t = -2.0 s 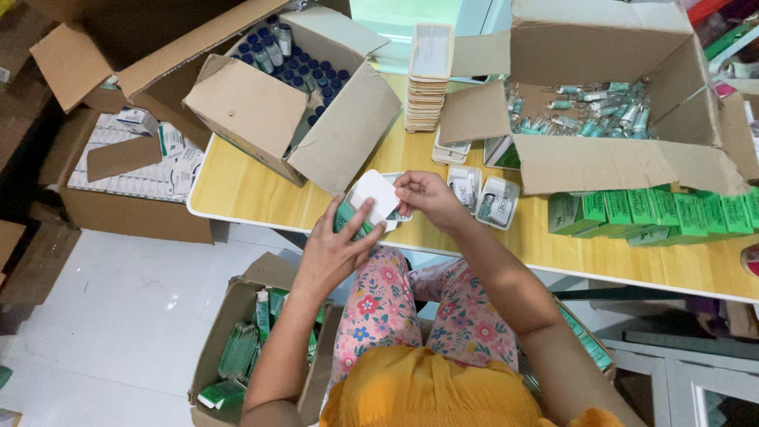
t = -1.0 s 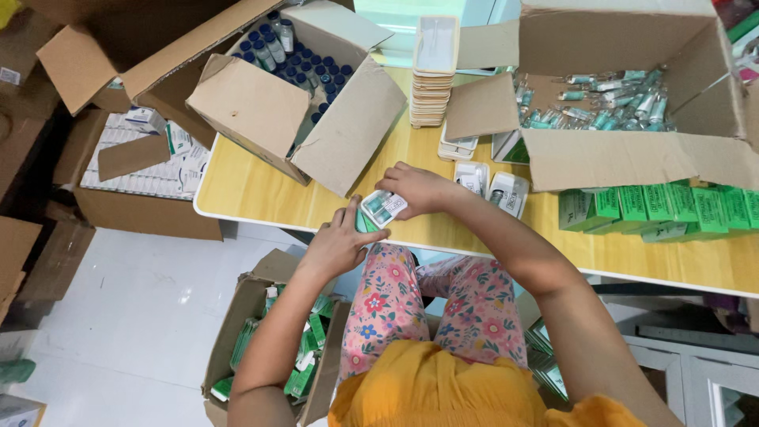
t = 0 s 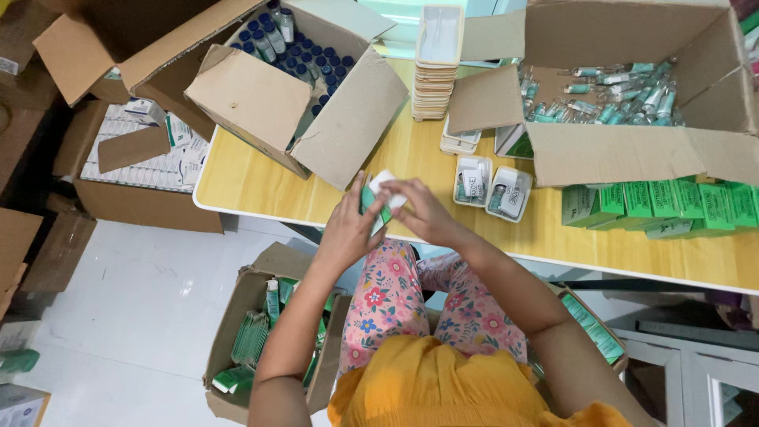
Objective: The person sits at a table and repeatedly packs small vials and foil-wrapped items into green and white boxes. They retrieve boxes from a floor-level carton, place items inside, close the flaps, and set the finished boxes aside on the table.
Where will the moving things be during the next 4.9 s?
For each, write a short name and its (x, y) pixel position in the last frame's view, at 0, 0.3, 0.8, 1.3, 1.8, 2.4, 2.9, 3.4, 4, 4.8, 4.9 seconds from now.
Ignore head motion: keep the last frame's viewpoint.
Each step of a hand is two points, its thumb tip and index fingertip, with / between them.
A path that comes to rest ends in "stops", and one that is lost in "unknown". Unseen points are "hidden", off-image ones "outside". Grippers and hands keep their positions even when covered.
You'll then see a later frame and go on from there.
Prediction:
green and white medicine box: (378, 203) (392, 189) (398, 197) (399, 194) (398, 187) (551, 216) (573, 202) stops
row of green medicine boxes: (664, 205) (664, 205) (664, 205) (664, 205) (664, 205) (664, 205) (664, 205) (661, 192) (649, 192) (656, 189) (656, 189)
left hand: (382, 231)/(385, 191) (412, 201)/(363, 168) (421, 197)/(384, 176) (427, 195)/(378, 176) (408, 192)/(377, 172) (519, 260)/(497, 213) (576, 244)/(576, 195) (590, 212)/(592, 179) (589, 208)/(564, 176) (505, 219)/(503, 196) (502, 219)/(498, 196)
right hand: (393, 210)/(387, 187) (422, 175)/(420, 160) (414, 182)/(410, 166) (408, 184)/(402, 171) (401, 206)/(399, 193) (547, 233)/(571, 220) (616, 228)/(728, 235) (632, 207)/(752, 206) (638, 204)/outside (563, 208)/(577, 204) (529, 216)/(539, 204)

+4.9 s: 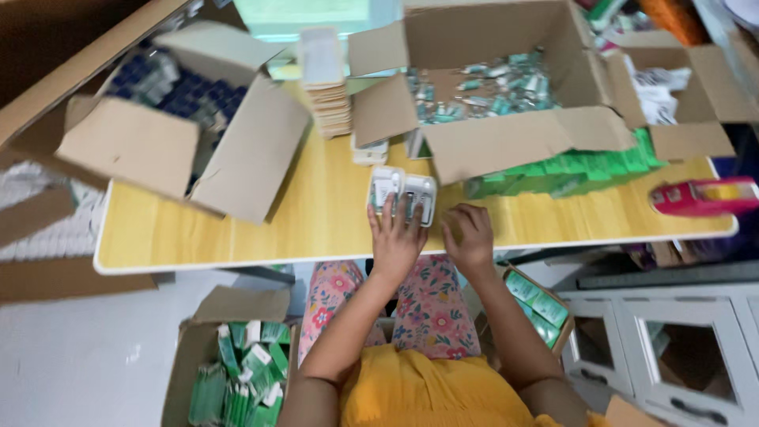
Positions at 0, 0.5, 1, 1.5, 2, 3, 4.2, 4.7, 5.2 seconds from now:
white tray with vials and leaflet: (385, 189) (311, 192) (315, 204) stops
white tray with vials and leaflet: (417, 198) (345, 200) (347, 217) stops
green and white medicine box: hidden hidden hidden hidden (254, 381) (241, 341) (380, 299) (370, 303) (363, 281)
green and white medicine box: hidden hidden hidden hidden hidden (236, 281) (419, 216) stops
left hand: (424, 226)/(417, 206) (358, 234)/(343, 206) (188, 391)/(177, 391) (237, 381)/(242, 380) (253, 384)/(250, 386) (273, 354)/(216, 334) (386, 316)/(368, 275) (386, 313)/(351, 268) (367, 330)/(308, 309)
right hand: (445, 221)/(450, 209) (359, 234)/(363, 208) (196, 368)/(180, 354) (240, 354)/(231, 344) (246, 362)/(241, 353) (259, 312)/(258, 280) (402, 293)/(383, 253) (382, 307)/(362, 272) (377, 298)/(391, 270)

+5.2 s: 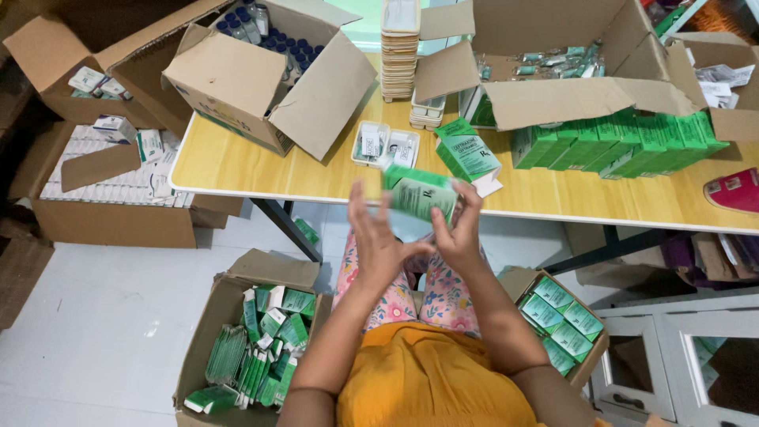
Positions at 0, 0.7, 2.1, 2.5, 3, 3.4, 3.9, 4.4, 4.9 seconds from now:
white tray with vials and leaflet: (371, 142) (371, 142) (371, 142) (371, 142) (371, 142) (371, 145) (368, 148) (367, 130) (371, 115)
green and white medicine box: (421, 195) (330, 202) (340, 180) (340, 177) (332, 169) (341, 161) (344, 162) (341, 155) (347, 155)
left hand: (422, 235)/(380, 192) (348, 224)/(330, 182) (365, 206)/(327, 173) (364, 211)/(328, 169) (355, 185)/(323, 156) (350, 181)/(345, 139) (355, 181)/(346, 138) (353, 173)/(344, 131) (367, 163)/(333, 127)
right hand: (433, 212)/(449, 185) (351, 189)/(340, 177) (350, 200)/(339, 166) (349, 198)/(336, 147) (372, 134)/(372, 116) (374, 140)/(383, 125) (364, 146)/(373, 133) (365, 139)/(373, 109) (365, 127)/(375, 95)

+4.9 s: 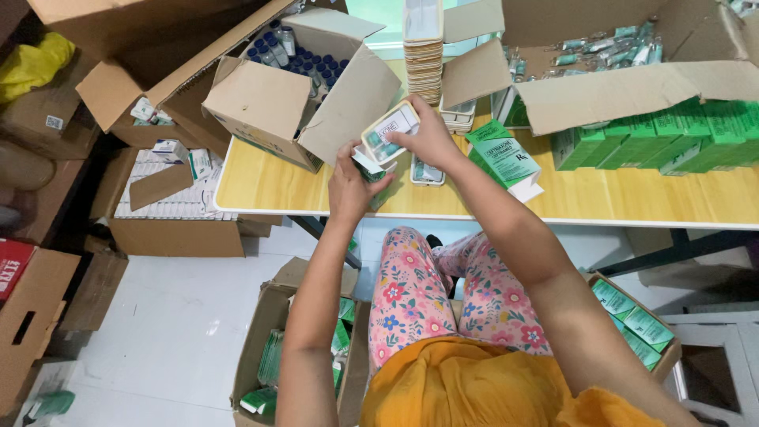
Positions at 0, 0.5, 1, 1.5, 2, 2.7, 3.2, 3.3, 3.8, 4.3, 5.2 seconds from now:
green and white medicine box: (371, 170) (388, 163) (380, 161) (376, 176) (372, 175) (371, 174) (482, 185) (534, 182) (549, 156) (537, 144) (544, 147)
left hand: (392, 176)/(355, 143) (407, 174)/(371, 141) (404, 177)/(353, 146) (372, 183)/(342, 166) (372, 186)/(344, 174) (368, 183)/(346, 170) (489, 204)/(471, 182) (541, 204)/(523, 179) (578, 174)/(553, 144) (558, 152)/(557, 123) (608, 185)/(609, 168)
right hand: (388, 140)/(397, 107) (391, 157)/(391, 133) (402, 138)/(390, 136) (389, 165)/(396, 141) (382, 154)/(381, 146) (380, 178)/(378, 171) (550, 182)/(564, 170) (603, 182)/(614, 173) (587, 205)/(592, 198) (562, 198)/(571, 183) (688, 149)/(681, 152)

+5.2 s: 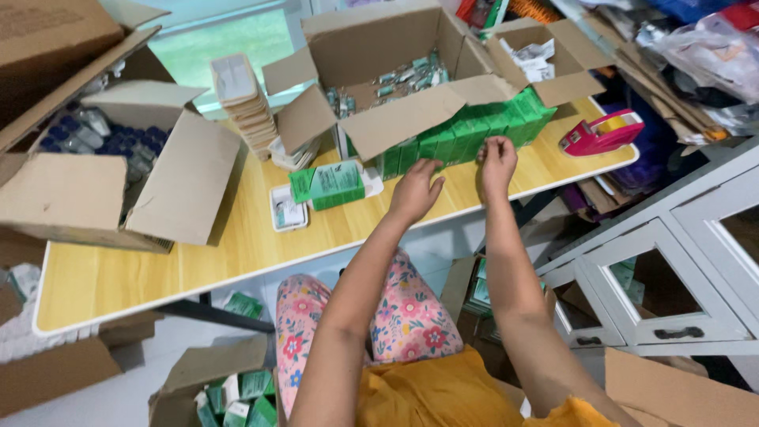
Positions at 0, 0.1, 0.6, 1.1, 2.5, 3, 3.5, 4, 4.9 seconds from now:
green and white medicine box: (333, 184) (333, 184) (308, 184) (274, 190) (212, 243) (196, 258) (183, 272) (183, 256) (213, 248)
left hand: (443, 180)/(440, 166) (435, 185)/(432, 172) (310, 234)/(302, 225) (284, 200)/(279, 169) (222, 244)/(228, 221) (214, 247)/(209, 226) (215, 242)/(209, 224) (168, 265)/(177, 250) (261, 271)/(267, 243)
right hand: (492, 138)/(489, 141) (490, 140)/(488, 143) (333, 198)/(319, 159) (326, 194)/(322, 167) (243, 223)/(233, 185) (251, 193)/(242, 187) (253, 238)/(231, 226) (269, 233)/(248, 216) (297, 189)/(295, 177)

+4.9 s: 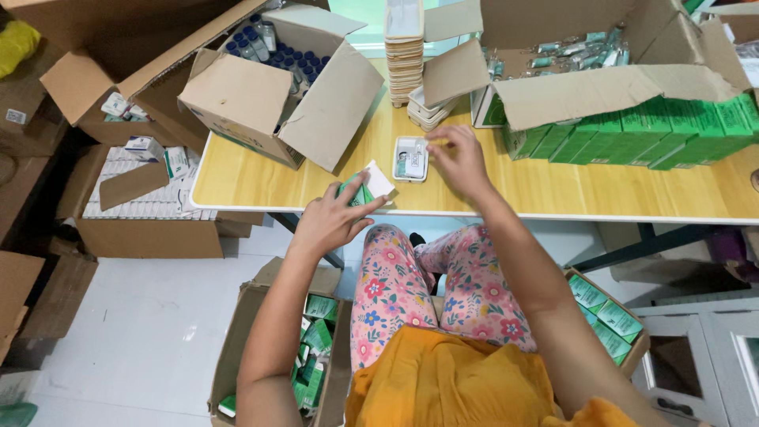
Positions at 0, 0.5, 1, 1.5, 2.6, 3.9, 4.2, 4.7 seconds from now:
white tray with vials and leaflet: (410, 159) (410, 163) (384, 162) (384, 173) hidden hidden hidden hidden
green and white medicine box: (364, 189) (370, 189) (370, 192) (371, 190) (394, 168) (389, 165) (406, 172) (499, 142)
left hand: (373, 223)/(386, 199) (380, 217)/(394, 199) (380, 219)/(391, 204) (378, 217)/(391, 202) (398, 191)/(378, 153) (405, 172)/(369, 147) (415, 187)/(388, 149) (514, 165)/(482, 141)
right hand: (425, 154)/(426, 143) (405, 174)/(427, 138) (381, 164)/(403, 146) (374, 181)/(396, 161) (430, 155)/(414, 147) (394, 186)/(387, 167) (423, 180)/(412, 162) (528, 175)/(534, 158)

